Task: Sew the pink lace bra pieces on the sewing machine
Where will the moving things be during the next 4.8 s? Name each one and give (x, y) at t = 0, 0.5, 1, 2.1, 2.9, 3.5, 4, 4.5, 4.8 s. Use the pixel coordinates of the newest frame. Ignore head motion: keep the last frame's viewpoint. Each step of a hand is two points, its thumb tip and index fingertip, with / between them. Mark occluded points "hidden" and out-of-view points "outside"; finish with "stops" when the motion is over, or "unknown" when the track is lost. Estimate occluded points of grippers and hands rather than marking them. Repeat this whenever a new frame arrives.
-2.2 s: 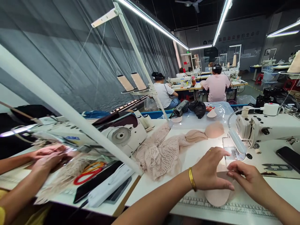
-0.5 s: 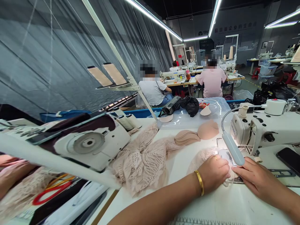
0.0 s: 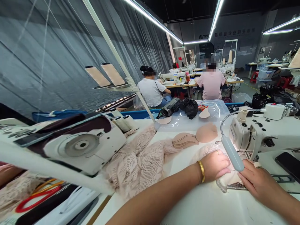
pink bra cup with lace overlay: (217, 160) (217, 160) (216, 158) outside (228, 207) (233, 203) (225, 193) (233, 197) (243, 194)
left hand: (231, 172)/(228, 169) (229, 170)/(228, 170) (225, 164)/(228, 163) outside/(227, 196) (221, 198)/(223, 181) (231, 197)/(234, 184) (224, 192)/(229, 187) (225, 197)/(230, 204) (233, 199)/(237, 204)

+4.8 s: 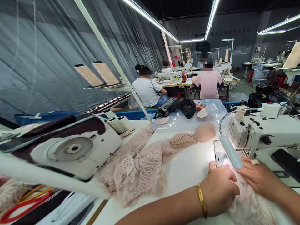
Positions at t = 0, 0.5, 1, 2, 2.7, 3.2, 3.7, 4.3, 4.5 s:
pink bra cup with lace overlay: (241, 191) (246, 190) (243, 192) (235, 177) (233, 175) (226, 162) (226, 160) (231, 167) (230, 167)
left hand: (231, 196)/(235, 201) (238, 198)/(242, 202) (231, 194)/(237, 198) (218, 170)/(226, 173) (218, 170)/(228, 170) (232, 194)/(222, 170) (221, 198)/(224, 175) (218, 171)/(228, 173) (218, 169)/(229, 170)
right hand: (242, 172)/(235, 178) (245, 170)/(237, 174) (245, 170)/(235, 169) (249, 167)/(244, 170) (248, 166)/(243, 165) (246, 168)/(241, 171) (247, 169)/(245, 172) (241, 170)/(233, 167) (242, 169)/(236, 167)

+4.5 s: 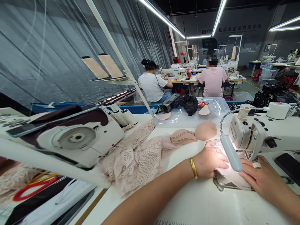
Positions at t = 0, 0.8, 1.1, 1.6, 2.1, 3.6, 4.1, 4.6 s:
pink bra cup with lace overlay: (230, 167) (224, 158) (224, 159) (224, 159) (223, 158) (218, 145) stops
pink lace piece: hidden hidden hidden hidden hidden (125, 173) (185, 173) outside
left hand: (217, 169)/(228, 171) (221, 168)/(226, 169) (223, 169)/(228, 171) (222, 169)/(227, 168) (222, 174)/(222, 172) (163, 166)/(159, 156) (179, 166)/(178, 167) (216, 212)/(211, 170)
right hand: (242, 171)/(236, 169) (245, 168)/(242, 165) (245, 167)/(242, 165) (246, 169)/(243, 166) (246, 175)/(239, 171) unknown

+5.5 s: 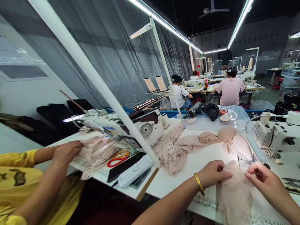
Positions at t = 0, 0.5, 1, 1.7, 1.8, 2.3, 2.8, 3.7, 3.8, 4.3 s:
pink lace piece: (235, 191) (232, 184) (234, 198) (235, 154) (225, 151) (226, 156) (225, 158) (231, 155) stops
pink foam bra cup: hidden (205, 139) (232, 171) (241, 159) (238, 164) (244, 168) (246, 170) (248, 170) (249, 170) (249, 168)
left hand: (232, 172)/(223, 171) (209, 134)/(207, 131) (224, 160)/(226, 163) (228, 161)/(228, 165) (230, 174)/(227, 173) (242, 173)/(238, 175) (246, 175)/(243, 175) unknown
right hand: (245, 172)/(249, 177) (243, 170)/(242, 169) (249, 164)/(243, 160) (258, 170)/(248, 164) (254, 173)/(244, 170) (261, 174)/(248, 173) (261, 177)/(251, 179) (261, 170)/(252, 168) (261, 170)/(252, 168) (262, 169)/(259, 174)

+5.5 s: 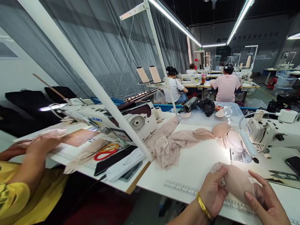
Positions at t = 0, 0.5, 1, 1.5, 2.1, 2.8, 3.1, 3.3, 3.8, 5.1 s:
pink lace piece: (227, 175) (227, 171) (230, 169) (227, 161) (242, 189) (244, 187) (244, 185) (244, 182) (244, 176) (245, 167)
pink foam bra cup: (239, 182) (241, 179) (244, 178) (239, 171) (243, 171) (242, 166) (241, 163) (240, 160) (239, 155) (241, 160)
left hand: (225, 164)/(228, 165) (231, 166)/(232, 162) (238, 165)/(237, 163) (234, 155)/(234, 155) (237, 182)/(236, 183) (236, 178)/(234, 178) (235, 176)/(233, 177) (234, 171)/(232, 172) (231, 164)/(233, 167) (236, 165)/(237, 163)
right hand: (248, 189)/(248, 171) (250, 184)/(251, 169) (249, 187)/(255, 170) (253, 189)/(256, 168) (255, 166)/(243, 167) (254, 164)/(242, 162) (255, 164)/(244, 163) (256, 164)/(243, 162) (253, 171)/(243, 170) (260, 163)/(251, 158)

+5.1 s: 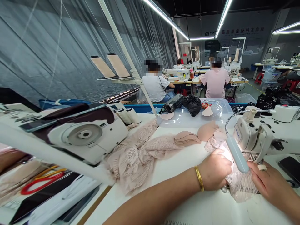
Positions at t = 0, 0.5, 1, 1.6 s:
pink lace piece: (238, 178) (228, 161) (229, 160) (228, 158)
pink foam bra cup: (233, 169) (234, 174) (237, 176) (235, 172)
left hand: (227, 177)/(228, 173) (225, 191)/(228, 181) (225, 171)/(230, 177) (225, 169)/(229, 172)
right hand: (254, 172)/(244, 165) (251, 172)/(235, 168) (251, 172)/(235, 163) (251, 171)/(238, 165)

